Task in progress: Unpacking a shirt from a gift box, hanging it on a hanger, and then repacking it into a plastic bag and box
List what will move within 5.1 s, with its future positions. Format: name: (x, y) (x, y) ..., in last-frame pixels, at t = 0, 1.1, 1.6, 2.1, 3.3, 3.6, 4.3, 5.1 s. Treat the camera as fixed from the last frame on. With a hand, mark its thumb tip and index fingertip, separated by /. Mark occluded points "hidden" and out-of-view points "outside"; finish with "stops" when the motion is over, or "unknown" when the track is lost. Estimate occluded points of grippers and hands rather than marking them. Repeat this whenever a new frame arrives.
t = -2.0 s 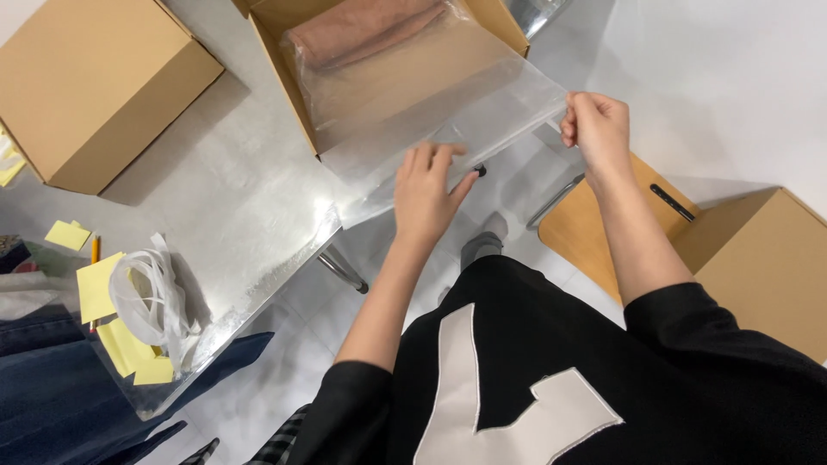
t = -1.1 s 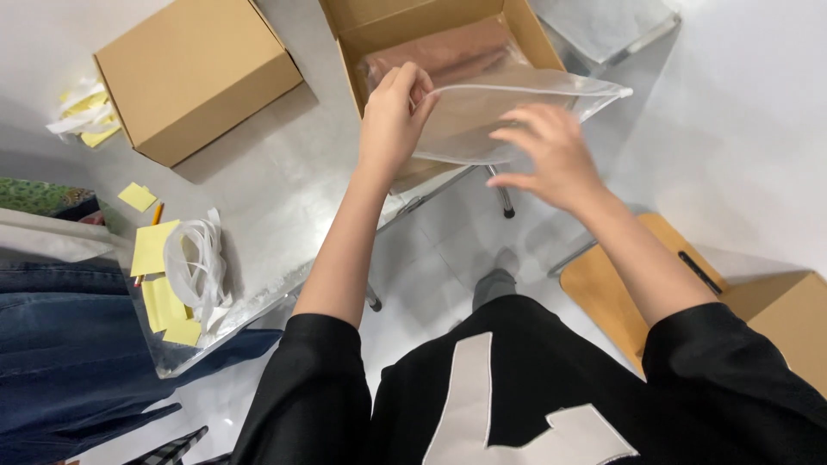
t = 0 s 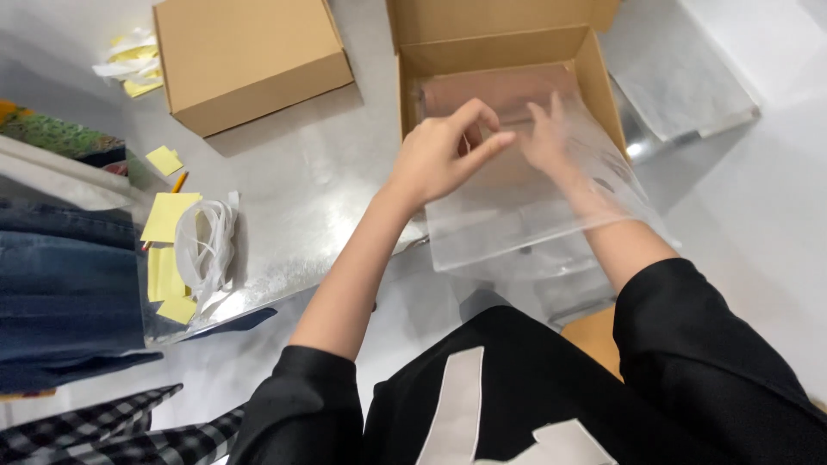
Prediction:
brown T-shirt: (499, 92) (499, 75) (497, 86) (520, 22) outside outside (710, 76) (713, 299)
clear plastic zip bag: (530, 181) (559, 169) (562, 185) (589, 156) (471, 82) (437, 76) (432, 98) (436, 103)
left hand: (507, 142)/(491, 132) (464, 65)/(462, 69) (458, 72)/(456, 73) outside (344, 81)/(350, 86) (328, 89)/(336, 90) (325, 113)/(325, 114) (623, 257)/(619, 245)
right hand: (519, 132)/(530, 104) (511, 116)/(518, 89) (526, 101)/(528, 95) outside (575, 44)/(592, 4) (635, 51)/(655, 28) (671, 127)/(705, 111) (662, 299)/(664, 282)

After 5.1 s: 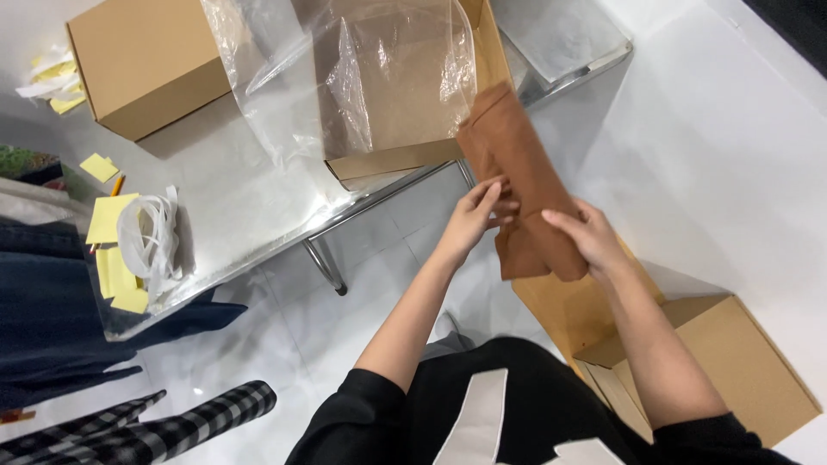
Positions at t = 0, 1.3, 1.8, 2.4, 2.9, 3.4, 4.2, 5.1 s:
brown T-shirt: (521, 183) (534, 298) (556, 286) (518, 295) (519, 302) (532, 324) (497, 311) (516, 313)
left hand: (498, 181)/(503, 175) (549, 293)/(520, 276) (550, 284)/(529, 253) (502, 261)/(506, 262) (503, 273)/(502, 289) (518, 297)/(520, 285) (477, 276)/(488, 272) (502, 324)/(494, 300)
right hand: (539, 212)/(546, 201) (555, 295)/(554, 277) (572, 274)/(568, 261) (538, 303)/(531, 280) (528, 302)/(527, 277) (522, 309)/(535, 279) (517, 325)/(527, 285) (530, 298)/(520, 294)

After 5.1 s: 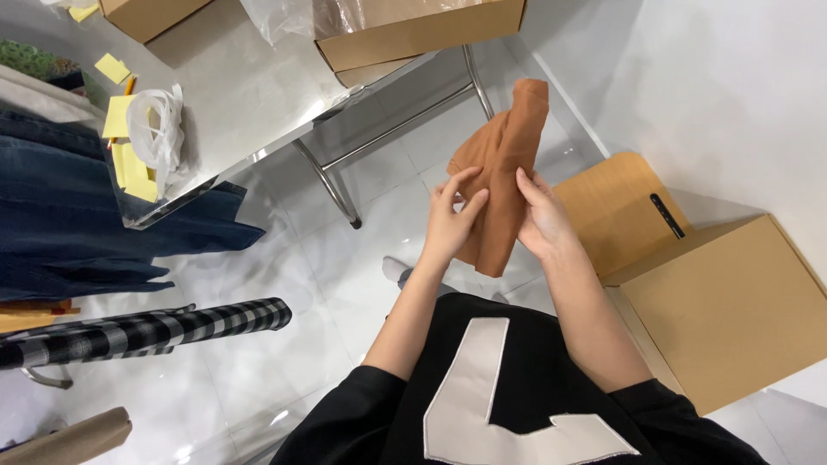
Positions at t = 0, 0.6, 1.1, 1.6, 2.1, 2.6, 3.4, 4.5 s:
brown T-shirt: (501, 181) (500, 185) (501, 186) (434, 222) (299, 248) (71, 379) (69, 428) outside
left hand: (485, 190)/(478, 168) (514, 190)/(493, 169) (519, 207)/(527, 158) (424, 184)/(437, 171) (256, 226)/(246, 226) (81, 379)/(89, 399) outside outside
right hand: (517, 164)/(508, 163) (527, 152)/(490, 164) (544, 152)/(491, 154) (457, 170)/(460, 130) (301, 229)/(301, 215) (120, 383)/(133, 385) (34, 374)/(43, 384) outside

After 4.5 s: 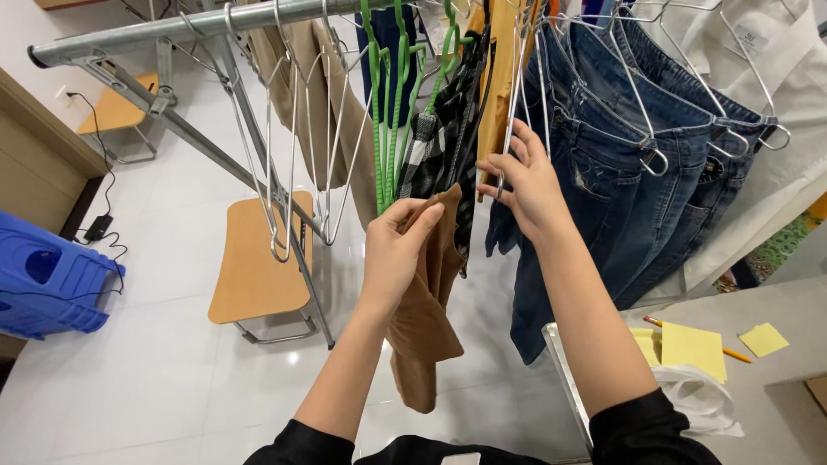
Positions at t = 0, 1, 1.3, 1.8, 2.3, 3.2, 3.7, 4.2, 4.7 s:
brown T-shirt: (424, 297) (413, 383) outside outside outside outside outside outside outside
silver wire hanger: (521, 97) (523, 205) (518, 357) outside outside outside outside outside outside
left hand: (443, 207)/(443, 206) (390, 307)/(408, 307) (369, 418)/(386, 410) outside outside outside outside outside outside
right hand: (490, 154)/(513, 120) (523, 357)/(538, 317) outside outside outside outside outside outside outside

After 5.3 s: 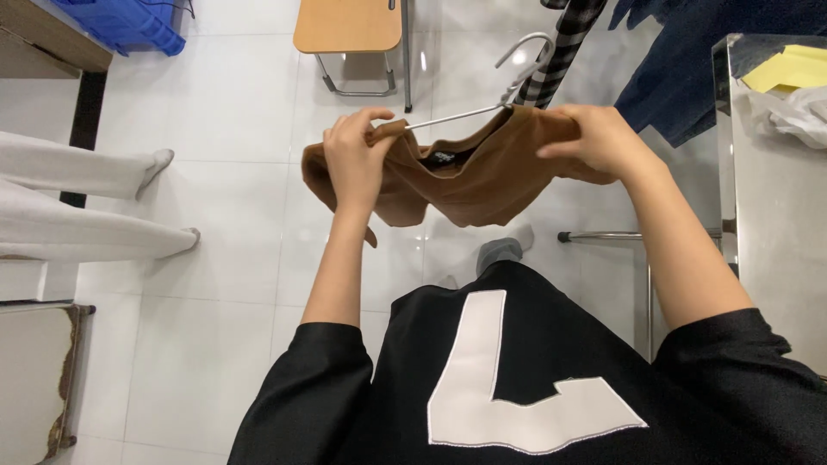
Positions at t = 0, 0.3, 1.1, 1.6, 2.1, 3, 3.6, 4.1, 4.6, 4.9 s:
brown T-shirt: (472, 174) (428, 175) (497, 174) (510, 174) (549, 142) (730, 138) outside outside outside outside
silver wire hanger: (485, 114) (439, 106) (542, 111) (549, 93) (649, 40) outside outside outside hidden hidden
left hand: (398, 129)/(392, 120) (351, 124)/(339, 109) (468, 123)/(458, 117) (476, 91)/(473, 76) (568, 3)/outside outside outside outside outside (646, 67)/(662, 76)
right hand: (541, 148)/(543, 111) (580, 160)/(583, 154) (608, 130)/(602, 132) (676, 174)/(703, 149) (736, 204)/(734, 153) outside outside outside (685, 19)/outside (660, 187)/(689, 170)

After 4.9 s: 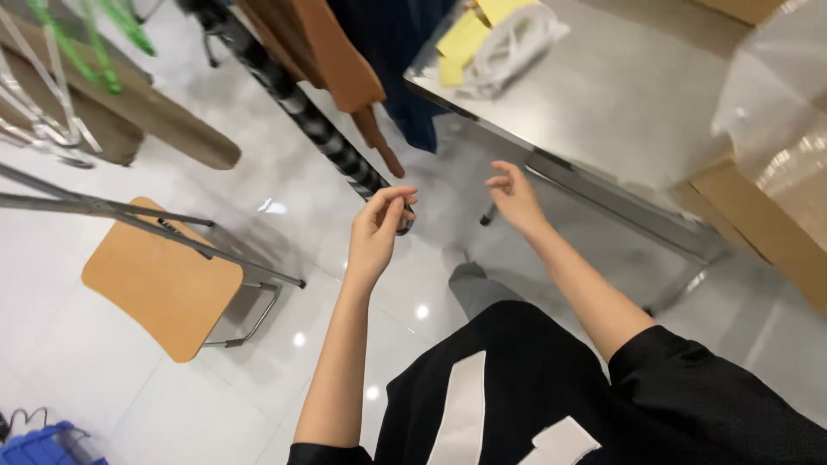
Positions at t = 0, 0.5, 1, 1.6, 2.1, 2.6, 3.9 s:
clear plastic zip bag: (775, 110) (775, 110) (775, 110) outside outside outside outside
left hand: (401, 201)/(415, 193) (635, 252)/(647, 250) (782, 203)/(725, 187) (740, 114)/(711, 122) (725, 151)/(715, 147) (768, 127)/(741, 135) (691, 139)/(686, 143)
right hand: (496, 195)/(494, 167) (819, 321)/outside outside outside outside outside outside

